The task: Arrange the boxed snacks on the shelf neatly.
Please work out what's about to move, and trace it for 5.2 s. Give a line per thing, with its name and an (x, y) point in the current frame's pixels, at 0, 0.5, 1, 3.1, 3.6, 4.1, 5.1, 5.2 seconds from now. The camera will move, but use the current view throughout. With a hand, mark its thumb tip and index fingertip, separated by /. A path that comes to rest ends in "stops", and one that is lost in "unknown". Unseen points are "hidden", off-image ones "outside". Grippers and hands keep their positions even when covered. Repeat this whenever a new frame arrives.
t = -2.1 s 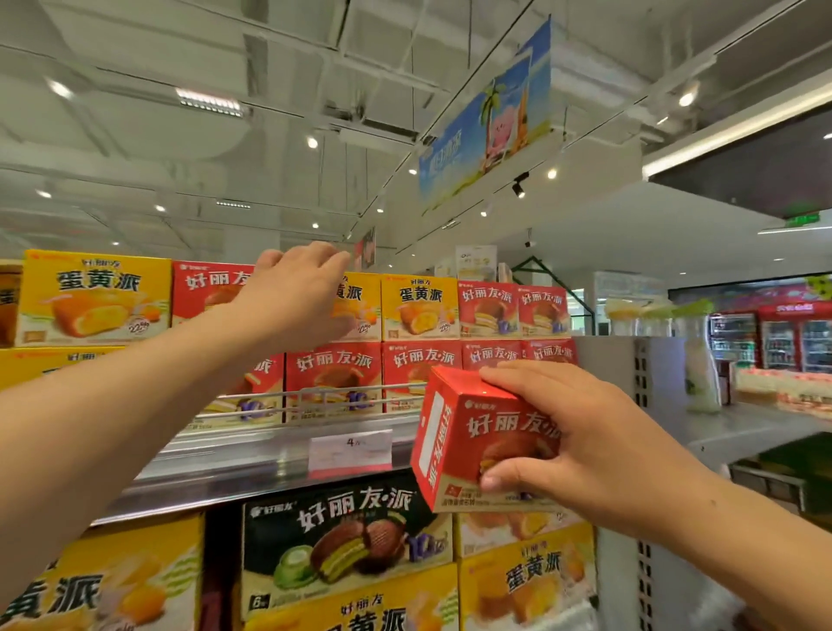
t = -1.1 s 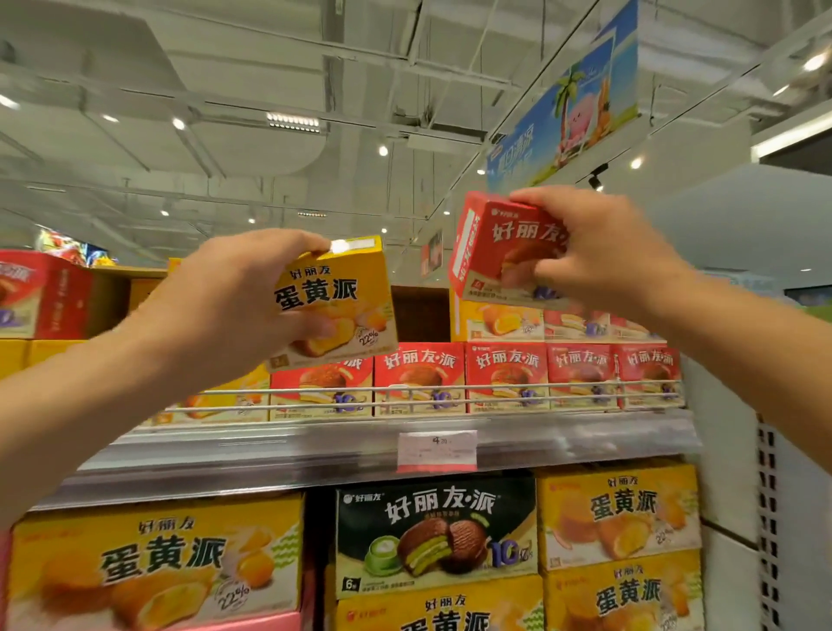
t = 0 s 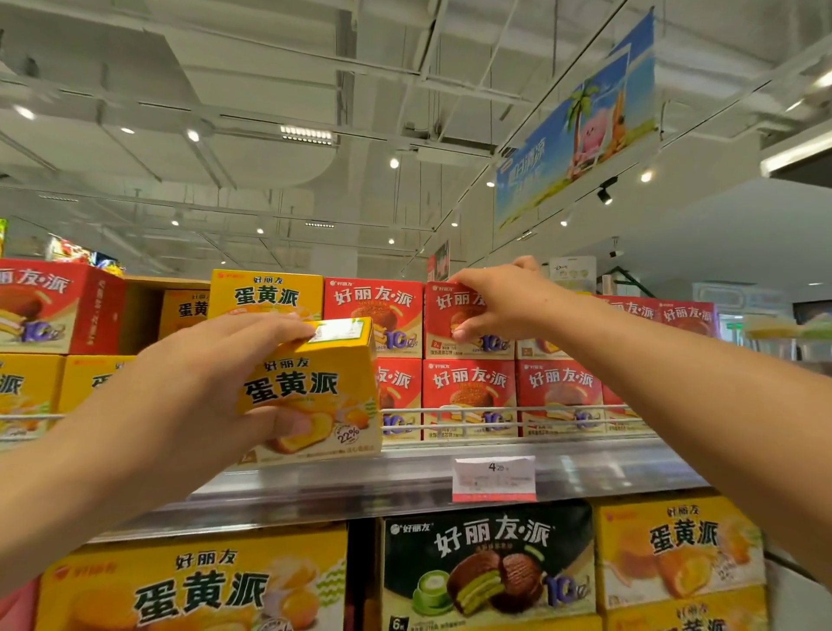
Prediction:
small yellow custard pie box: (309, 390) (328, 393) (381, 400) hidden hidden outside outside outside
small yellow custard pie box: (546, 345) (546, 345) (555, 322) (76, 240) (128, 308) (123, 301) stops
small red choco pie box: (55, 307) (55, 307) (55, 307) (55, 307) (55, 307) (55, 307) outside outside
left hand: (297, 434)/(318, 328) (318, 433)/(333, 330) (363, 437)/(374, 334) unknown
right hand: (445, 333)/(445, 285) (461, 314)/(469, 241) (541, 336)/(544, 291) (99, 263)/(109, 194) (129, 316)/(153, 265) (9, 302)/(67, 233) outside outside

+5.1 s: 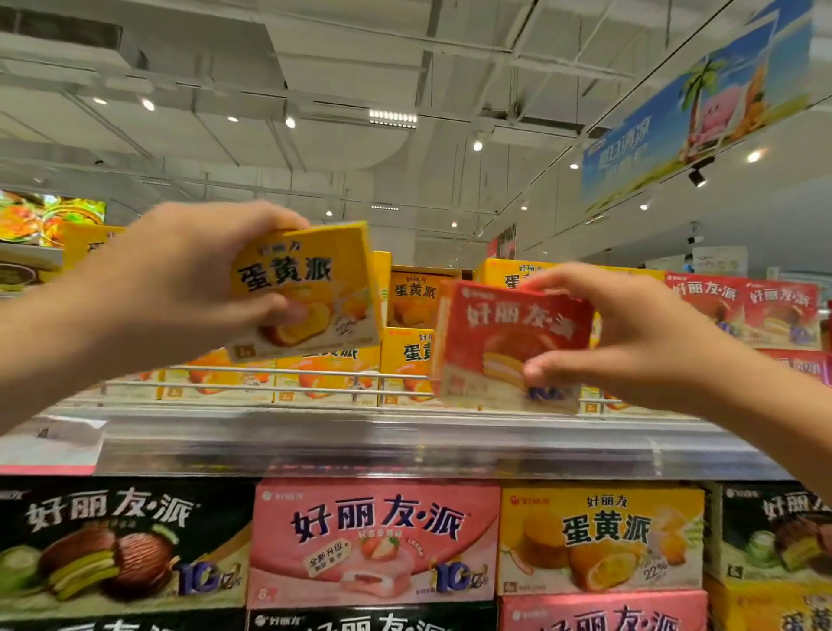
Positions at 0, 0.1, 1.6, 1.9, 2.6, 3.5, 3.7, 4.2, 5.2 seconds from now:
small yellow custard pie box: (306, 291) (353, 241) (492, 298) (492, 298) hidden hidden hidden hidden hidden
small red choco pie box: (511, 349) (536, 394) (627, 473) (741, 519) outside outside outside outside outside
left hand: (306, 318)/(318, 235) (337, 265)/(357, 194) (522, 299)/(513, 239) (733, 578)/(659, 419) outside (782, 310)/(761, 272) (780, 310)/(759, 269) (781, 313)/(755, 269) (829, 481)/(800, 427)
right hand: (533, 386)/(509, 294) (562, 439)/(531, 339) (649, 523)/(619, 415) (768, 582)/(728, 449) outside outside outside outside outside

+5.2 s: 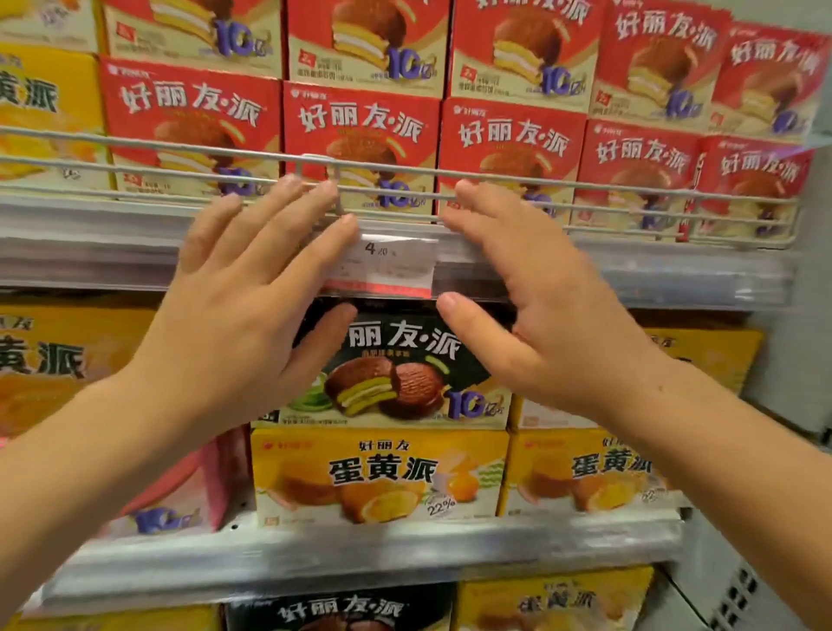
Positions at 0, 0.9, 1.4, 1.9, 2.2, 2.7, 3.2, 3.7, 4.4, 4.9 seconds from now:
dark green matcha pie box: (387, 367) (374, 366) (381, 373) (62, 620) outside outside outside outside outside outside
large yellow custard pie box: (71, 364) (71, 364) (71, 364) (71, 364) (71, 364) (71, 364) (47, 358) (329, 360) (403, 360) (373, 374)
left hand: (344, 297)/(335, 218) (333, 404)/(310, 317) (296, 433)/(268, 347) outside outside outside outside outside outside/(28, 594) outside
right hand: (447, 299)/(444, 215) (455, 318)/(445, 238) (462, 450)/(530, 313) outside/(213, 499) outside/(18, 617) outside (39, 386)/(110, 308) (338, 396)/(384, 338) (412, 386)/(432, 303) (103, 616)/(167, 518)

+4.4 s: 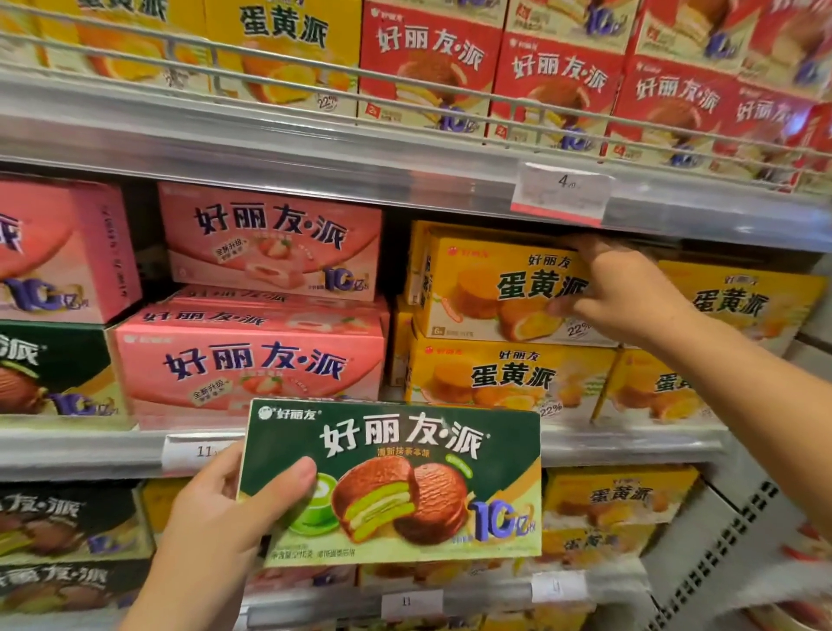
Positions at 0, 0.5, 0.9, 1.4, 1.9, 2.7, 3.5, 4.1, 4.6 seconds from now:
dark green matcha pie box: (390, 481) (338, 492) (128, 558) outside outside (73, 514) (97, 514) outside outside
pink strawberry pie box: (58, 250) (58, 250) (58, 250) (58, 250) (17, 243) (276, 264) (213, 259) outside outside
left hand: (314, 491)/(298, 436) (247, 496)/(240, 451) outside outside outside outside outside outside outside
right hand: (542, 308)/(558, 240) (387, 440)/(384, 392) (148, 488)/(184, 456) outside outside/(19, 174) (296, 280)/(328, 219) (236, 303)/(266, 226) outside outside

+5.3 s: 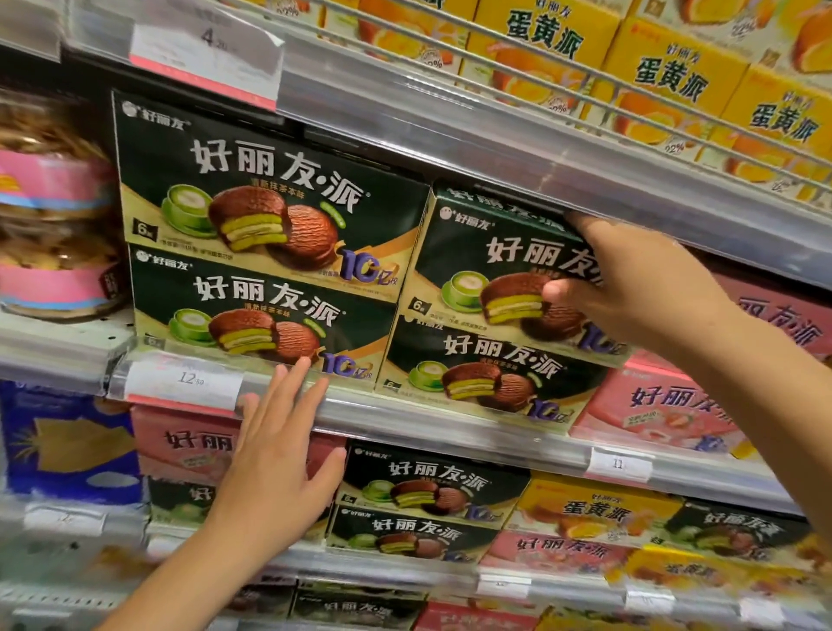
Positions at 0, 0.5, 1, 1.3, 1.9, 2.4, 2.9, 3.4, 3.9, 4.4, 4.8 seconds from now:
dark green matcha pie box: (517, 277) (516, 267) (518, 269) (497, 296) stops
pink strawberry pie box: (208, 446) (208, 446) (208, 446) (208, 446) (247, 456) (230, 459) (304, 565) outside outside outside outside
left hand: (346, 446)/(330, 366) (340, 453)/(324, 375) (338, 459)/(323, 378) (331, 546)/(344, 479) (234, 495)/(219, 448) (212, 476)/(224, 437) (280, 602)/(270, 516) outside/(439, 607) outside outside (734, 564)/(734, 510)
right hand: (540, 287)/(569, 226) (531, 271)/(558, 246) (532, 272)/(553, 211) (475, 415)/(468, 355) (417, 476)/(427, 406) (407, 476)/(427, 410) (339, 624)/(375, 537) outside outside outside outside

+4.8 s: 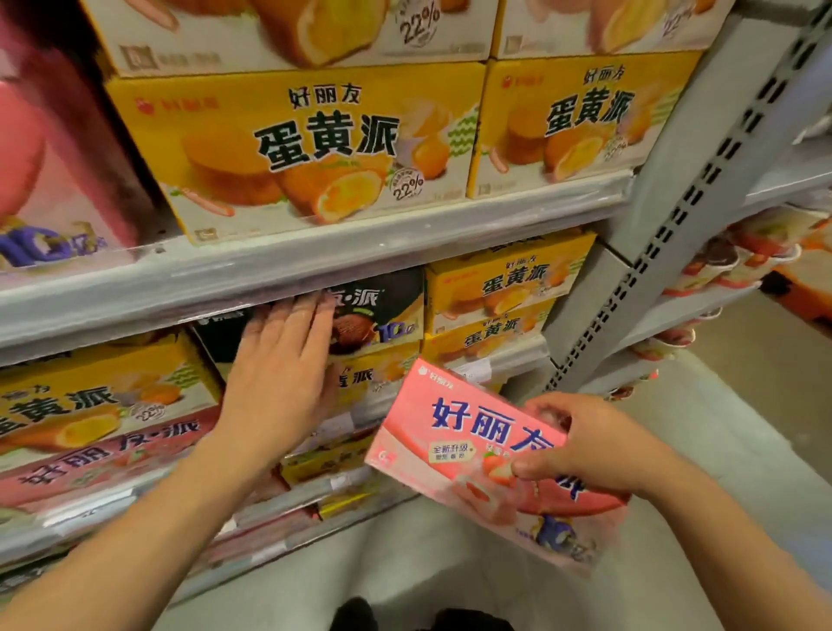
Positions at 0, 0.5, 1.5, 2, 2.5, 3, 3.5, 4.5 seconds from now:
pink strawberry pie box: (501, 466) (634, 424) outside hidden hidden hidden hidden hidden
dark green matcha pie box: (325, 319) (317, 322) outside outside outside outside outside outside
left hand: (331, 369)/(316, 302) (329, 332)/(285, 309) outside unknown
right hand: (515, 477)/(520, 426) (558, 449)/(538, 403) (318, 630)/(283, 547) outside outside outside outside outside

